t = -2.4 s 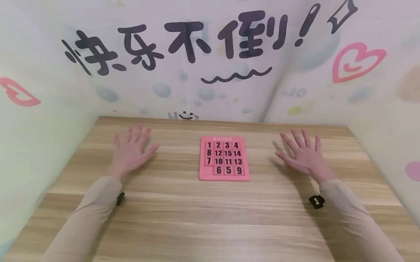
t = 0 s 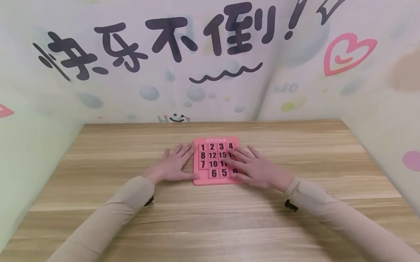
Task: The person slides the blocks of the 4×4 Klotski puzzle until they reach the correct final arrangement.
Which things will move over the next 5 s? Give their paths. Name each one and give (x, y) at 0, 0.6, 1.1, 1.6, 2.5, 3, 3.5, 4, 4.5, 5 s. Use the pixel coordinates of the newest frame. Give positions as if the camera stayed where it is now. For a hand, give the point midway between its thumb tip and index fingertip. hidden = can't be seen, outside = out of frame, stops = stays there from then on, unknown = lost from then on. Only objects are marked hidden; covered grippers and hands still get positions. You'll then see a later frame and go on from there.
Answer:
pink number 7 tile: (203, 164) (203, 164) (203, 164) (203, 164) (203, 165) (203, 165) (203, 170) (204, 174) stops
right hand: (226, 167) (220, 176) (214, 176) (209, 175) (209, 178) (210, 182) (210, 182) (212, 187) (212, 174) (209, 163)

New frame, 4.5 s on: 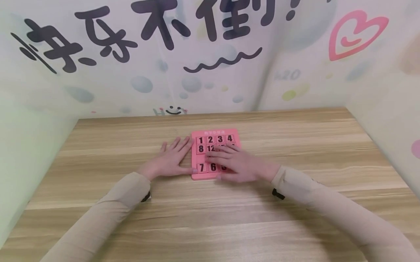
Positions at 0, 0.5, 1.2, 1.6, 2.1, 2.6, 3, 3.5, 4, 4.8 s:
pink number 8 tile: (201, 149) (201, 149) (201, 154) (201, 158) stops
pink number 12 tile: (211, 148) (211, 148) (211, 148) (211, 148) (211, 148) (211, 148) (210, 149) (209, 149) (203, 149) (201, 149)
right hand: (210, 168) (207, 157) (208, 163) (209, 170) (212, 168) (218, 160) (216, 160) (214, 159) (208, 159) (209, 147)

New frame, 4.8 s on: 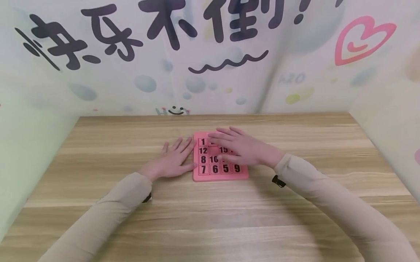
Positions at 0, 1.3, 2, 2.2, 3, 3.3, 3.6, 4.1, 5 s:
pink number 15 tile: (224, 150) (223, 150) (213, 151) stops
pink number 14 tile: (234, 149) (234, 149) (234, 149) (234, 149) (234, 149) (234, 149) (234, 149) (232, 149) (224, 150)
right hand: (212, 149) (228, 159) (218, 159) (218, 159) (226, 157) (233, 159) (238, 158) (240, 158) (232, 159)

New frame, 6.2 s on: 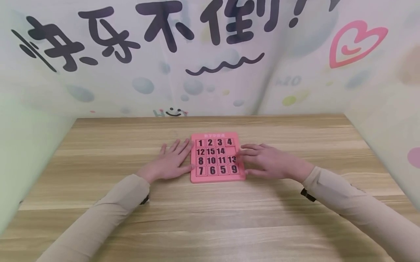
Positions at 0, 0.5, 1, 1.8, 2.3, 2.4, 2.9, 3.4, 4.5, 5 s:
pink number 13 tile: (232, 159) (231, 158) (231, 152) stops
pink number 9 tile: (234, 170) (234, 170) (234, 170) (234, 170) (234, 170) (234, 170) (234, 169) (233, 163) (233, 159) (233, 159)
right hand: (240, 167) (238, 169) (237, 162) (236, 161) (239, 171) (239, 172) (240, 181) (239, 175) (230, 179) (229, 181)

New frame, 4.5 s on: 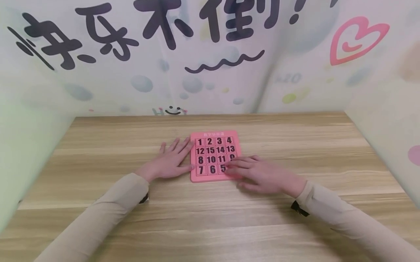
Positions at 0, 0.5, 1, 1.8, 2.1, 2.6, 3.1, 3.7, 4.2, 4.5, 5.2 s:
pink number 5 tile: (223, 169) (226, 169) (232, 168) (234, 169) (234, 169) hidden hidden hidden hidden hidden hidden
pink number 6 tile: (213, 170) (213, 170) (213, 170) (213, 170) (213, 170) (213, 170) (222, 169) (224, 169) hidden hidden hidden
right hand: (230, 178) (229, 180) (236, 179) (234, 178) (227, 182) (221, 183) (229, 180) (231, 178) (222, 179) (217, 180) (212, 181)

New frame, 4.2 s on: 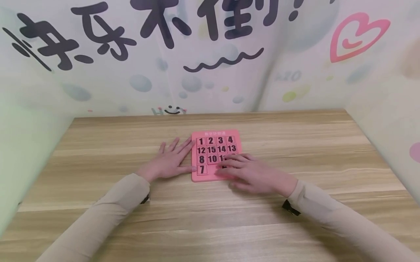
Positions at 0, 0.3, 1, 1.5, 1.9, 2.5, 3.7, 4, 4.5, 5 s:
pink number 7 tile: (202, 170) (202, 170) (202, 170) (204, 170) (209, 170) (213, 169) (213, 170) (213, 170) hidden hidden
pink number 8 tile: (201, 159) (201, 159) (201, 159) (201, 159) (201, 159) (201, 159) (202, 159) (202, 162) (202, 166) (202, 170)
right hand: (222, 179) (218, 179) (213, 181) (212, 178) (216, 178) (220, 178) (207, 168) (207, 171) (209, 176) (209, 177)

